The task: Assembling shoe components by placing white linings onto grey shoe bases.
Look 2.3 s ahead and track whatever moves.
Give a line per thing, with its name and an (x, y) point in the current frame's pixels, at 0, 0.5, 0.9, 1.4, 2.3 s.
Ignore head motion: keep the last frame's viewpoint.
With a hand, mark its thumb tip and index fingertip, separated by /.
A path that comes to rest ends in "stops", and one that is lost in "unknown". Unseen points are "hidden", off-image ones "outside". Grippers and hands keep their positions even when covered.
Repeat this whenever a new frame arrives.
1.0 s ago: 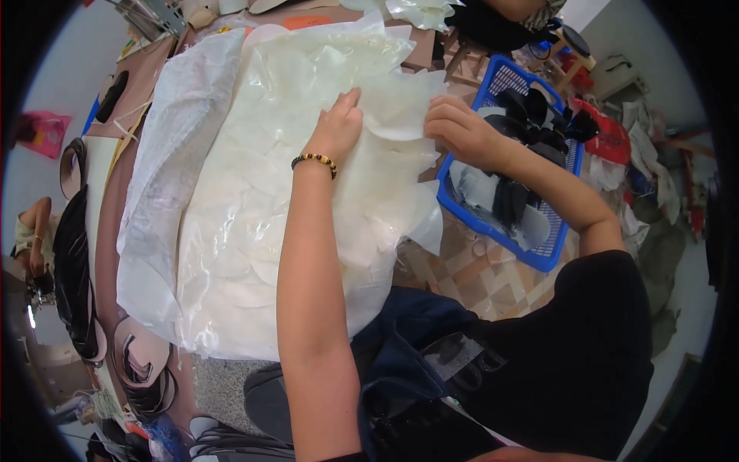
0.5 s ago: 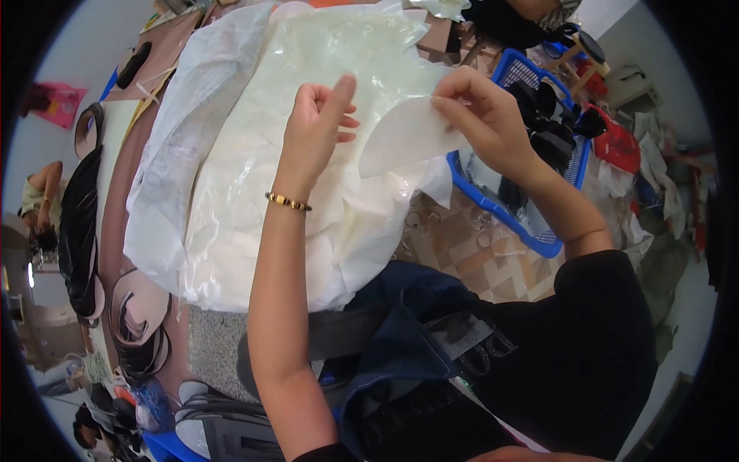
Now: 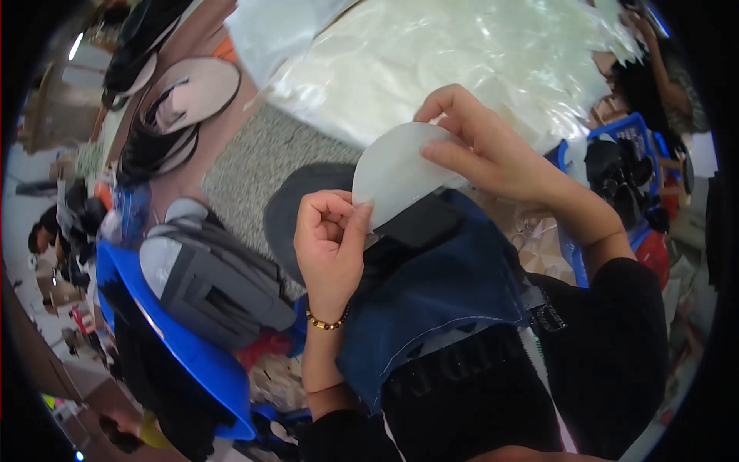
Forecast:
white semicircular lining: (396, 171) (311, 210) (310, 208) (310, 203) (158, 264)
grey shoe base: (379, 243) (379, 243) (379, 243) (348, 229) (240, 303)
left hand: (367, 205)/(351, 201) (290, 253)/(289, 251) (289, 245)/(289, 242) (297, 266)/(283, 253) (137, 310)/(121, 306)
right hand: (430, 144)/(420, 128) (312, 199)/(307, 192) (308, 193)/(301, 188) (341, 181)/(327, 168) (404, 211)/(382, 203)

